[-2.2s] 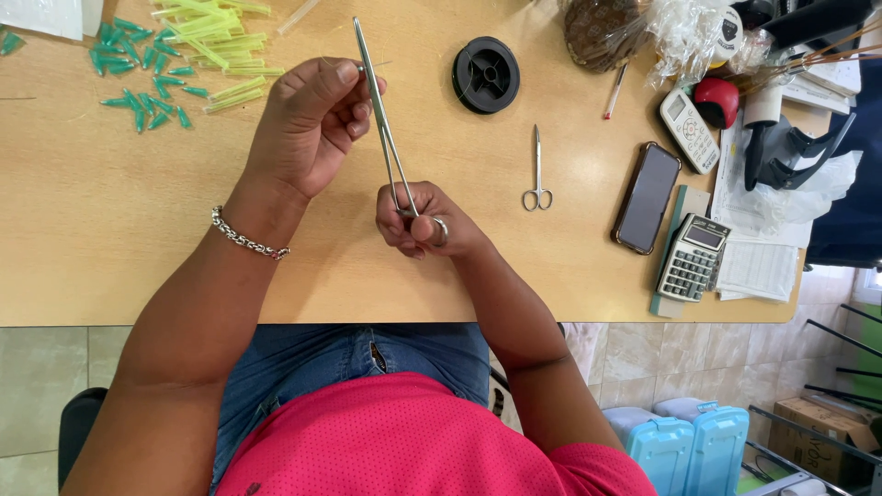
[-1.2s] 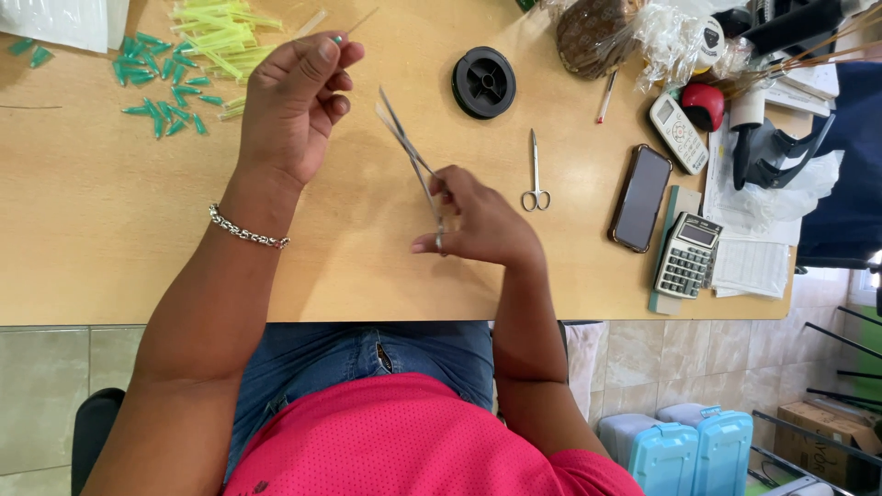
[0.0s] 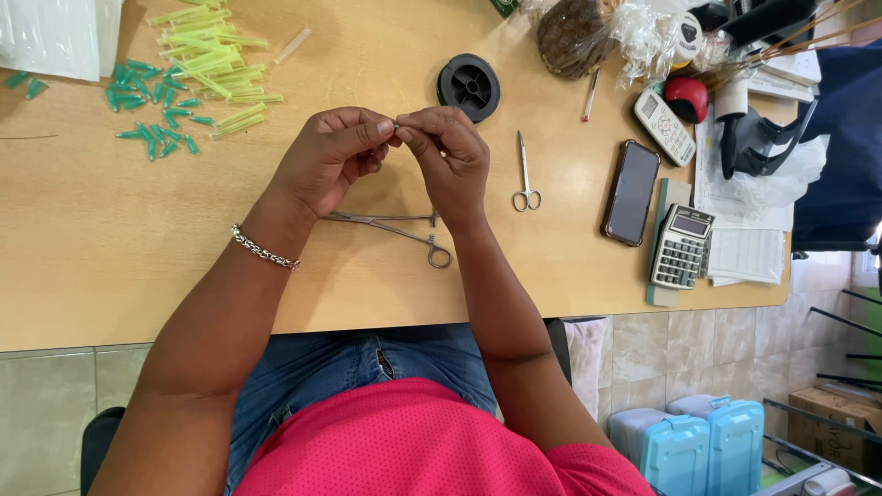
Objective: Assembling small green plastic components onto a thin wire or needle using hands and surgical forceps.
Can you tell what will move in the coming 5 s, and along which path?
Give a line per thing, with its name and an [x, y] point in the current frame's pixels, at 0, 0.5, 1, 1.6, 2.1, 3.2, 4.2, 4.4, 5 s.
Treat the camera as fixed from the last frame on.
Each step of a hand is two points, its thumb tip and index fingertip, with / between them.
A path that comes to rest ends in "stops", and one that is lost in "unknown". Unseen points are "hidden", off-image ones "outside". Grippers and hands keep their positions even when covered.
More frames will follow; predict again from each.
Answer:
thin needle with yellow thread: [398, 124] [591, 92] [647, 129] hidden hidden [407, 142] stops
left hand: [392, 125]/[389, 134] [284, 62]/[286, 68] [27, 97]/[9, 79] [391, 152]/[394, 164] [371, 146]/[375, 159] [403, 154]/[401, 158] stops
right hand: [402, 128]/[405, 117] [599, 104]/[593, 102] [649, 136]/[646, 124] [405, 138]/[405, 144] [408, 138]/[415, 154] [416, 128]/[414, 138] [415, 132]/[408, 143] stops

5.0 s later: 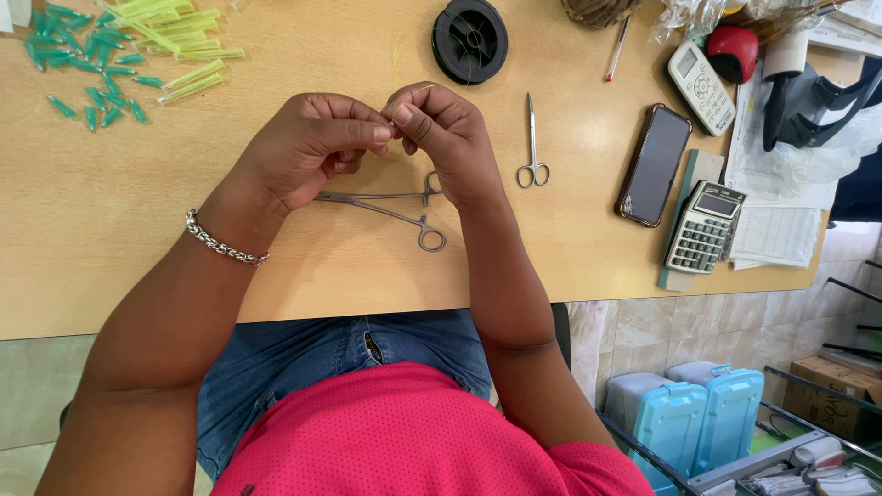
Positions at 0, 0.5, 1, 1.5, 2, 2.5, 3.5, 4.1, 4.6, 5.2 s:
steel surgical forceps: [389, 207] [389, 207] [389, 207] [389, 207] [389, 207] [389, 207] [388, 208] [427, 198] [390, 159] [398, 157]
thin needle with yellow thread: [393, 123] [393, 122] [393, 121] [394, 120] [390, 123] [393, 125] [372, 91] [359, 73] [360, 71] [386, 99]
left hand: [387, 133]/[387, 134] [386, 132]/[384, 136] [387, 132]/[385, 136] [387, 132]/[384, 136] [387, 133]/[386, 137] [390, 134]/[389, 138] [368, 105]/[370, 103] [353, 82]/[354, 81] [355, 85]/[352, 65] [381, 115]/[384, 107]
right hand: [398, 109]/[393, 119] [399, 108]/[394, 118] [401, 105]/[393, 115] [405, 103]/[390, 117] [396, 115]/[389, 118] [399, 115]/[395, 125] [446, 249]/[431, 204] [440, 266]/[458, 230] [423, 259]/[379, 247] [452, 236]/[382, 235]

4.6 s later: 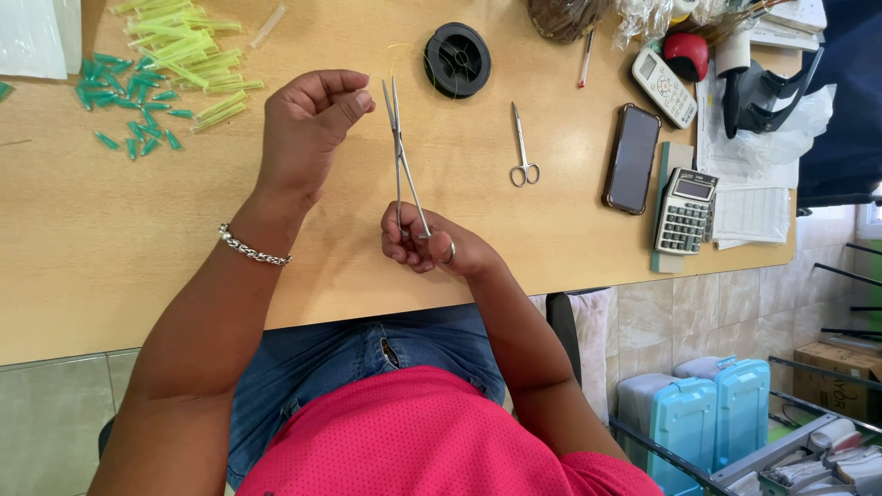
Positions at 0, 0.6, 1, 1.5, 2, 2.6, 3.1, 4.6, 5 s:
thin needle with yellow thread: [375, 88] [397, 111] [401, 116] [401, 116] [401, 117] [396, 109] [396, 114] [401, 124] [404, 123]
left hand: [371, 100]/[367, 84] [394, 124]/[395, 118] [395, 129]/[399, 127] [393, 130]/[398, 124] [393, 130]/[398, 123] [389, 120]/[390, 117] [390, 121]/[393, 124] [398, 130]/[399, 127] [400, 131]/[401, 126]
right hand: [446, 239]/[400, 241] [468, 218]/[402, 230] [472, 216]/[406, 230] [466, 217]/[413, 231] [435, 223]/[422, 235] [465, 222]/[406, 237] [466, 226]/[406, 240] [464, 212]/[419, 237] [472, 210]/[421, 237]

